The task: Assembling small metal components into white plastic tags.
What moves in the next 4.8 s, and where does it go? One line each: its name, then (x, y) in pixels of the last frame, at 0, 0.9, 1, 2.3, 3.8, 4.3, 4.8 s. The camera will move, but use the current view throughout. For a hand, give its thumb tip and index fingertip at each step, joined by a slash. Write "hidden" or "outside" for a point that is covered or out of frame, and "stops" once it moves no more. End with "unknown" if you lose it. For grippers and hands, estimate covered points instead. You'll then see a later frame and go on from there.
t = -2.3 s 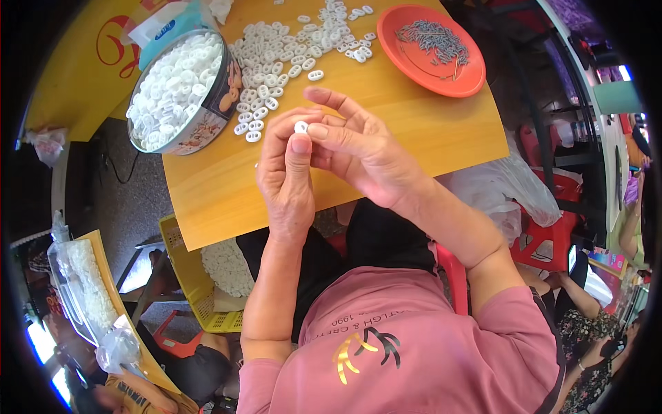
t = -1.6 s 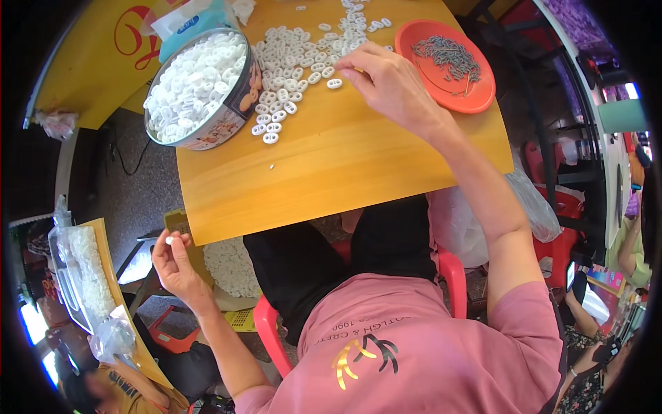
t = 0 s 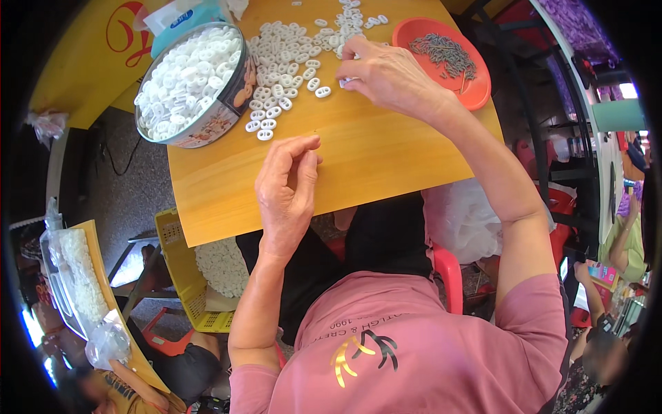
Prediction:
left hand: (311, 154)/(316, 141) (334, 116)/(334, 100) (333, 116)/(332, 101) (341, 113)/(340, 111) (338, 122)/(335, 120) stops
right hand: (348, 81)/(350, 77) (341, 95)/(335, 98) (344, 95)/(336, 98) (420, 60)/(419, 57) (357, 108)/(353, 108) stops

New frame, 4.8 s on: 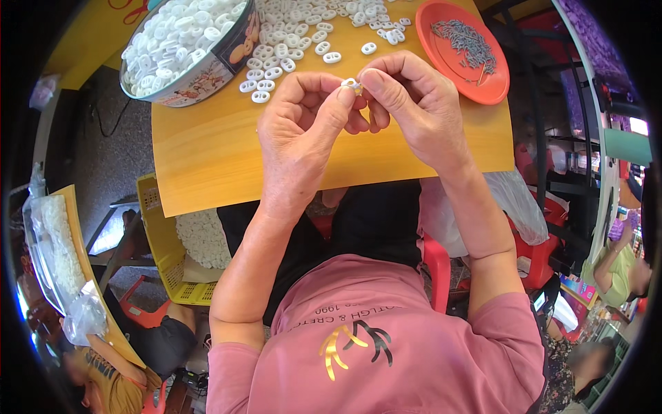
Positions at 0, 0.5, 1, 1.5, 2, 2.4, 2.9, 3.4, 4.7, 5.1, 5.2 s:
white plastic two-hole insert: (351, 84) (348, 86) (350, 87) (342, 91) (348, 97) (347, 99) (332, 96) (328, 92) (327, 93) (322, 88) (324, 87)
small metal spring: (358, 86) (355, 89) (353, 91) (350, 94) (347, 94) (345, 93) (342, 93) (339, 88) (338, 88) (332, 84) (334, 82)
white oval plastic shell: (368, 48) (368, 48) (368, 48) (368, 48) (368, 48) (368, 48) (370, 47) (356, 69) (348, 80) (356, 78) (358, 81)
left hand: (349, 90)/(345, 88) (346, 89)/(345, 90) (349, 91)/(348, 93) (340, 93)/(340, 95) (348, 100)/(347, 101) (347, 102)/(346, 105) (327, 97)/(327, 99) (323, 93)/(325, 95) (321, 98)/(321, 91) (316, 92)/(319, 87) (318, 90)/(319, 87)
right hand: (368, 79)/(364, 80) (362, 85)/(363, 87) (359, 85)/(365, 89) (363, 86)/(366, 80) (357, 97)/(364, 96) (357, 98)/(368, 98) (366, 48)/(373, 38) (362, 65)/(353, 67) (357, 88)/(345, 69) (370, 77)/(344, 67) (370, 79)/(346, 70)

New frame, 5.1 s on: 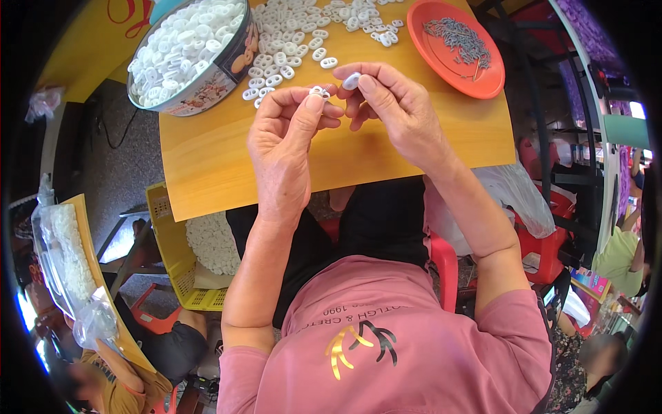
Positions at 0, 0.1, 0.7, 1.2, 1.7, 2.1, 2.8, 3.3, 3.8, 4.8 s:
white plastic two-hole insert: (319, 92) (320, 91) (324, 90) (329, 90) (339, 97) (340, 95) (342, 96) (339, 95) (339, 94) (312, 124)
small metal spring: (328, 88) (330, 86) hidden hidden hidden (350, 91) hidden hidden hidden hidden
white oval plastic shell: (352, 81) (353, 84) (355, 81) (352, 91) (356, 92) (365, 87) (359, 89) (352, 91) (349, 91) (313, 122)
left hand: (314, 97)/(316, 92) (315, 94)/(317, 91) (319, 92)/(321, 90) (324, 91)/(325, 89) (335, 101)/(332, 95) (338, 98)/(337, 96) (339, 98)/(339, 98) (338, 98)/(338, 98) (339, 98)/(339, 101) (312, 128)/(338, 114)
right hand: (364, 79)/(339, 71) (365, 81)/(341, 74) (363, 88)/(357, 75) (366, 92)/(355, 81) (369, 93)/(357, 77) (378, 89)/(365, 72) (370, 91)/(359, 76) (363, 95)/(354, 78) (360, 95)/(353, 82) (334, 121)/(315, 76)

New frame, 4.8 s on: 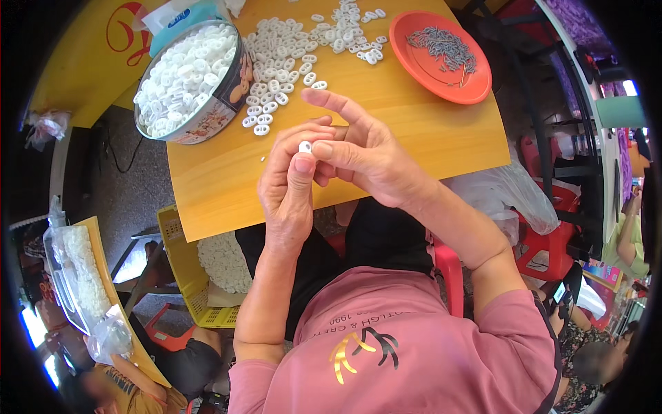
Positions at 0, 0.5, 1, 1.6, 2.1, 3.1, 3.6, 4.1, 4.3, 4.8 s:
white plastic two-hole insert: (305, 148) (178, 210) hidden hidden hidden hidden hidden hidden hidden hidden
white oval plastic shell: (305, 147) (178, 210) hidden hidden hidden hidden hidden hidden hidden hidden
white plastic two-hole insert: hidden hidden hidden (334, 56) (336, 61) (327, 81) (331, 115) (331, 121) stops
left hand: (304, 152)/(328, 137) (177, 215)/(180, 194) (175, 249)/(164, 237) (310, 147)/(315, 133) (313, 146)/(314, 135) (313, 140)/(316, 131) (320, 117)/(324, 110) (329, 125)/(328, 119) (330, 126)/(329, 120) (328, 130)/(327, 124)
right hand: (324, 145)/(305, 102) (334, 96)/(327, 85) (371, 37)/(361, 32) (343, 53)/(345, 46) (343, 62)/(349, 54) (334, 81)/(339, 85) (344, 109)/(344, 136) (454, 54)/(455, 51) (448, 59)/(449, 57) (437, 59)/(441, 55)

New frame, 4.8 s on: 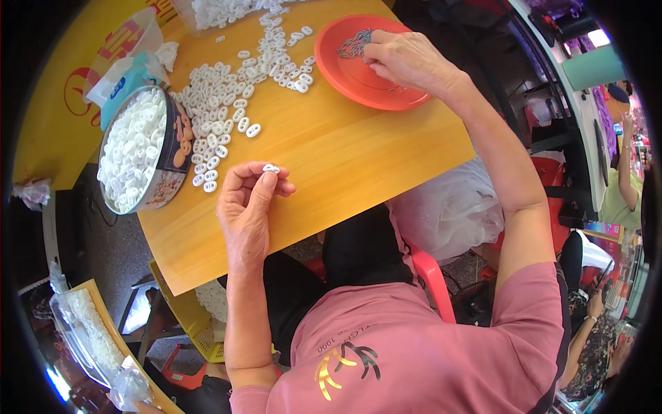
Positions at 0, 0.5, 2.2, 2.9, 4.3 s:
right hand: (377, 62)/(381, 57) (298, 125)/(283, 116) (274, 153)/(281, 152) (272, 150)/(283, 146) (272, 151)/(286, 153)

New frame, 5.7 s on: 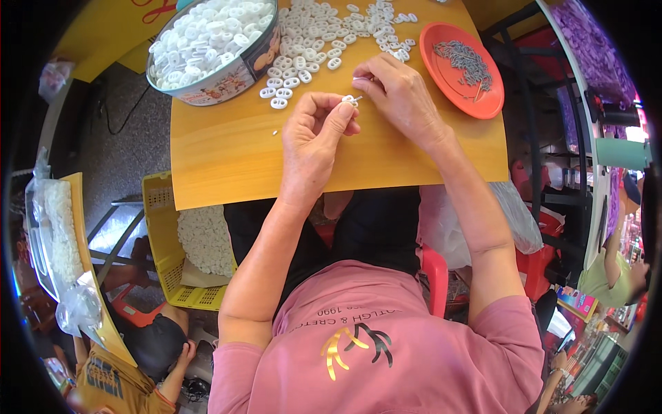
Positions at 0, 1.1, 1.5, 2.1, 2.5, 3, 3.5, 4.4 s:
white plastic two-hole insert: (350, 100) (346, 99) (347, 99) (351, 95) (352, 95) (347, 92) (341, 116) hidden
white oval plastic shell: (359, 80) (368, 90) (365, 91) (368, 89) (361, 93) (354, 89) (341, 115) hidden
left hand: (349, 105)/(348, 104) (342, 99)/(343, 95) (344, 102)/(347, 96) (348, 98)/(349, 97) (353, 98)/(353, 101) (349, 97)/(347, 99) (342, 119)/(364, 109) (151, 213)/(148, 207)
right hand: (358, 80)/(364, 74) (372, 92)/(364, 79) (367, 95)/(356, 82) (380, 86)/(370, 77) (369, 94)/(363, 81) (365, 90)/(359, 79) (359, 114)/(351, 73) (376, 36)/(371, 32)

